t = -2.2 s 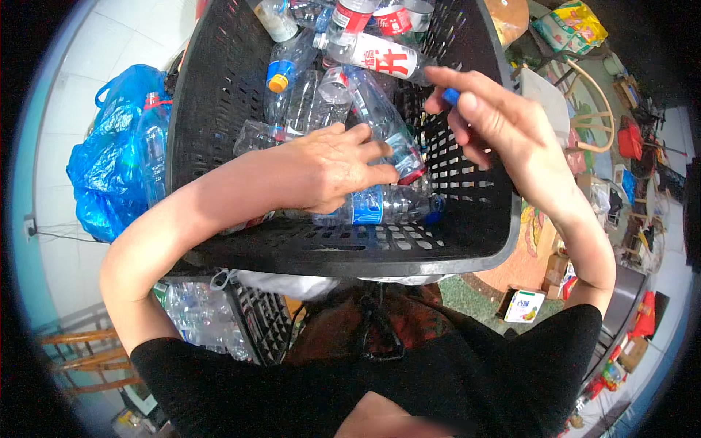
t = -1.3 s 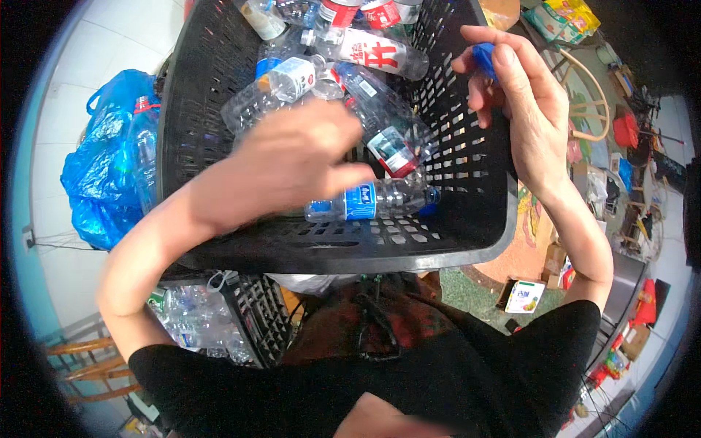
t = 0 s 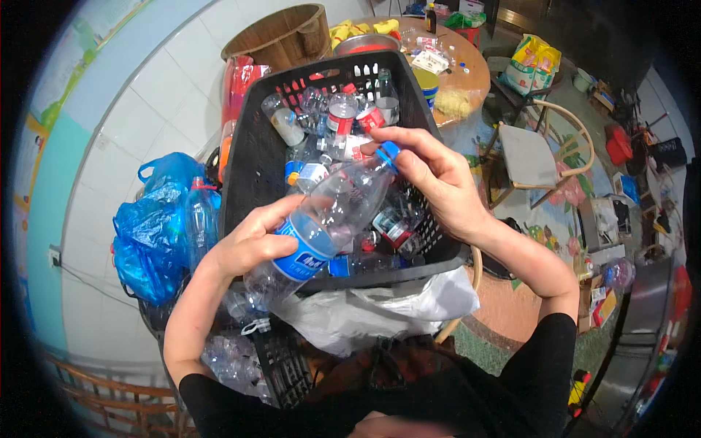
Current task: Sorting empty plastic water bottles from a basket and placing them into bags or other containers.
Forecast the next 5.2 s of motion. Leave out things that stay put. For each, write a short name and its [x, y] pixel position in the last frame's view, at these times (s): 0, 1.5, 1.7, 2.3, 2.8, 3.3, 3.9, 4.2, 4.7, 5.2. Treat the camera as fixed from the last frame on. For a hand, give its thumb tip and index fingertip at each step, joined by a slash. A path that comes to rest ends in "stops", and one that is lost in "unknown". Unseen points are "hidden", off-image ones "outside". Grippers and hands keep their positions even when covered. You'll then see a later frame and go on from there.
blue bottle cap: [389, 150] [465, 149] [448, 151] [441, 154] [435, 152] [403, 175] [412, 163] [412, 162] [418, 157] [436, 152]
tall clear bottle with blue label: [320, 228] [334, 178] stops
clear water bottle with blue label: [348, 265] [379, 257] [370, 255] [342, 247] [351, 223] [370, 204] [357, 214] [349, 223] [322, 253] hidden
left hand: [300, 245]/[325, 203] [370, 273]/[376, 264] [375, 270]/[382, 261] [368, 243]/[357, 218] [363, 220]/[343, 200] [380, 228]/[389, 191] [401, 212]/[401, 176] [396, 213]/[394, 179] [365, 250]/[364, 218] [372, 260]/[375, 254]
right hand: [399, 156]/[375, 134] [487, 134]/[450, 122] [465, 136]/[438, 124] [453, 140]/[429, 129] [450, 134]/[425, 123] [406, 190]/[394, 159] [421, 172]/[410, 145] [420, 169]/[408, 147] [424, 163]/[415, 139] [452, 154]/[437, 129]

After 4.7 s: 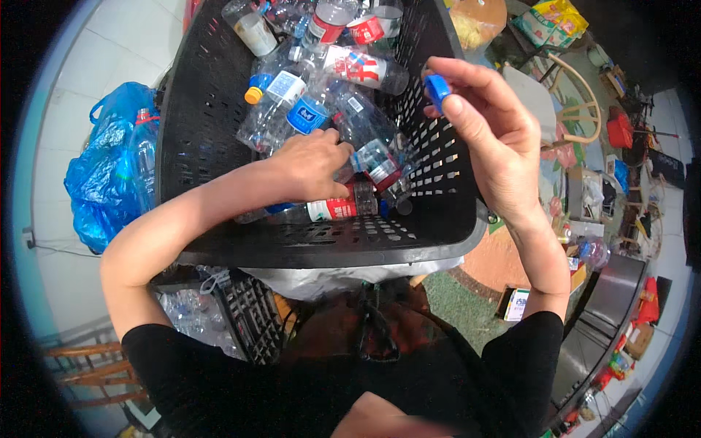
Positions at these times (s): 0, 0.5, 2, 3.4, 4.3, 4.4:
blue bottle cap: [437, 92] [465, 91] [462, 95] [433, 76] [456, 87] [453, 88]
unlabeled bluish bottle with blue neck ring: [367, 129] [367, 129] [359, 110] [290, 89] [348, 205] [348, 205]
left hand: [342, 193]/[342, 151] [350, 207]/[353, 200] [401, 153]/[419, 141] [173, 99]/[202, 98] [243, 121]/[232, 121] [248, 75]/[228, 78]
right hand: [446, 103]/[437, 65] [493, 102]/[470, 59] [477, 108]/[467, 63] [435, 99]/[435, 52] [459, 98]/[453, 64] [459, 101]/[454, 66]

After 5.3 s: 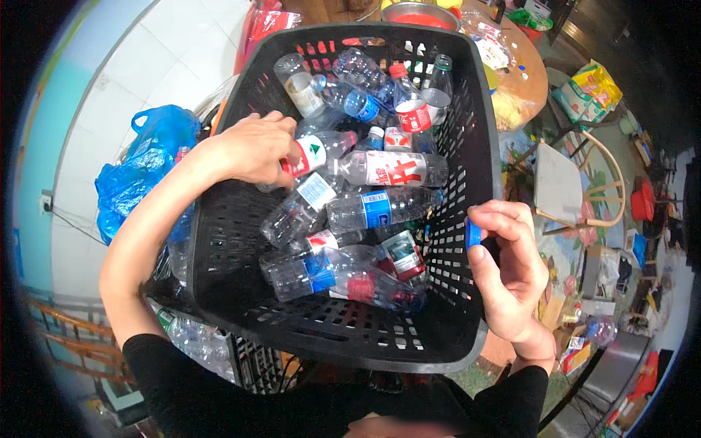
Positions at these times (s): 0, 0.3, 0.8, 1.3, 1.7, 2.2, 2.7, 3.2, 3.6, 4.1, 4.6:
blue bottle cap: [473, 233] [469, 233] [503, 207] [467, 214] [454, 179] [465, 179] [462, 169] [466, 151] [474, 244] [470, 251] [628, 304]
small clear bottle with light blue label: [357, 104] [357, 104] [357, 113] [353, 110] [369, 110] [376, 123] stops
large clear bottle with dark blue label: [365, 74] [365, 74] [365, 74] [365, 74] [367, 84] [369, 93] [345, 77] [310, 148] [287, 258] [320, 299] [478, 335]
white woven sack: [358, 356] [358, 356] [358, 356] [358, 356] [358, 356] [358, 356] [358, 356] [358, 356] [358, 356] [358, 356] [324, 343]
left hand: [285, 180]/[283, 161] [340, 72]/[338, 46] [329, 127]/[317, 101] [319, 111]/[318, 88] [363, 119]/[373, 91] [353, 89]/[362, 65] [331, 68]/[340, 57] [239, 224]/[241, 126] [218, 293]/[237, 196] [248, 332]/[243, 268] [351, 384]/[362, 376]
right hand: [473, 252]/[476, 216] [468, 252]/[471, 218] [518, 214]/[508, 177] [462, 235]/[481, 186] [453, 200]/[462, 150] [466, 197]/[469, 162] [460, 188]/[463, 154] [485, 166]/[469, 111] [467, 264]/[481, 219] [478, 260]/[478, 217] [632, 318]/[628, 270]

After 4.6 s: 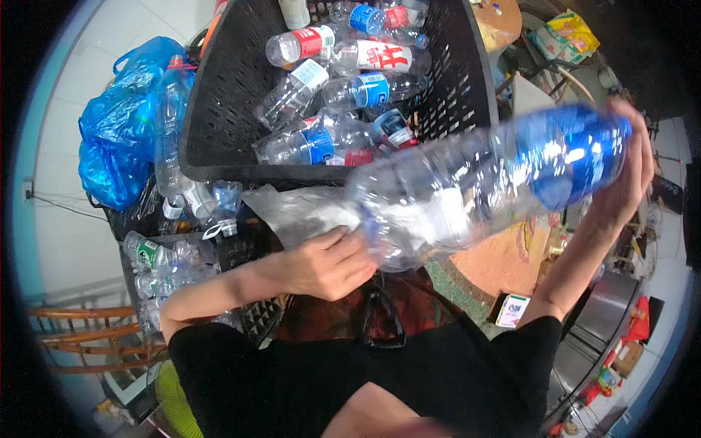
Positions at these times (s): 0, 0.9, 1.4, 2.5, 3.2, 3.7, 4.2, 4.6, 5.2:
large clear bottle with dark blue label: [493, 181] [393, 254] hidden hidden hidden hidden hidden hidden hidden
white woven sack: [329, 217] [352, 229] [355, 229] [365, 262] [384, 257] [375, 240] [389, 244] [386, 239] [381, 236]
left hand: [363, 268]/[374, 253] [392, 284]/[399, 280] [376, 287]/[383, 280] [305, 246]/[293, 219] [286, 266]/[278, 236] [299, 247]/[281, 222] [282, 238]/[276, 222] [287, 237]/[282, 221] [280, 240]/[276, 227]
right hand: [633, 136]/[614, 100] [414, 275]/[418, 256] [382, 256]/[379, 252] [420, 233]/[417, 216] [493, 247]/[499, 216] [439, 133]/[429, 121] [430, 120]/[430, 118] [431, 131]/[431, 116] outside

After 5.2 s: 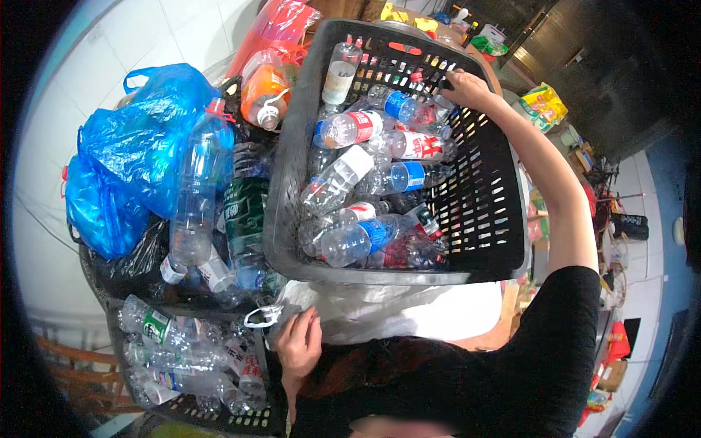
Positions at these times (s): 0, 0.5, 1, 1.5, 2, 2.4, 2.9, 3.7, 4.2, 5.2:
clear bottle with green and white label: [444, 103] [442, 102] [439, 57] [392, 178] [401, 222] [404, 245] [432, 257] [478, 275] [414, 326] hidden
green bottle cap: hidden hidden [483, 36] [556, 123] [531, 161] [552, 172] [517, 177] [479, 294] [460, 331] hidden
white woven sack: [394, 311] [389, 310] [400, 302] [400, 302] [400, 302] [400, 302] [400, 302] [400, 302] [384, 298] [356, 310]
left hand: [316, 321]/[312, 309] [314, 338]/[321, 318] [318, 300]/[295, 269] [362, 239]/[362, 191] [375, 290]/[366, 216] [381, 316]/[368, 244] [384, 317]/[365, 243] [431, 330]/[444, 317] [367, 350]/[373, 338] [317, 356]/[283, 335]
right hand: [441, 93]/[449, 80] [441, 88]/[447, 70] [483, 56]/[487, 30] [561, 141]/[535, 101] [526, 184]/[525, 142] [574, 159]/[527, 146] [544, 166]/[492, 149] [559, 220]/[540, 215] [450, 342]/[458, 319] [374, 334]/[363, 323]

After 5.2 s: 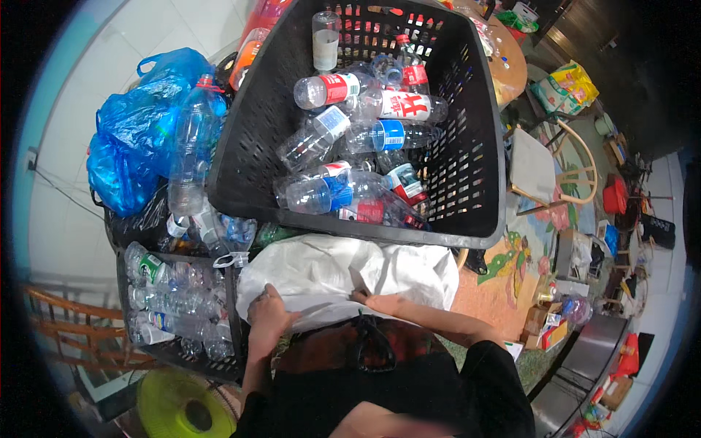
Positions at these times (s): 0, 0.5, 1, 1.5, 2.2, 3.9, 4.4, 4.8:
clear bottle with red and white label and red cap: [332, 89] [332, 89] [325, 93] [445, 13] [431, 45] stops
unlabeled bluish bottle with yellow cap: hidden hidden hidden [258, 69] [279, 83] [229, 77] [271, 103] [163, 134]
left hand: [298, 315]/[269, 291] [311, 293]/[304, 276] [203, 170]/[218, 166] [193, 152]/[206, 134] [191, 161]/[197, 141] [233, 140]/[265, 124] [224, 120]/[257, 107] [142, 153]/[181, 119]
right hand: [366, 302]/[357, 291] [473, 355]/[446, 333] [330, 104]/[301, 77] outside [334, 94]/[317, 90] [342, 5]/outside outside [338, 71]/[330, 53]

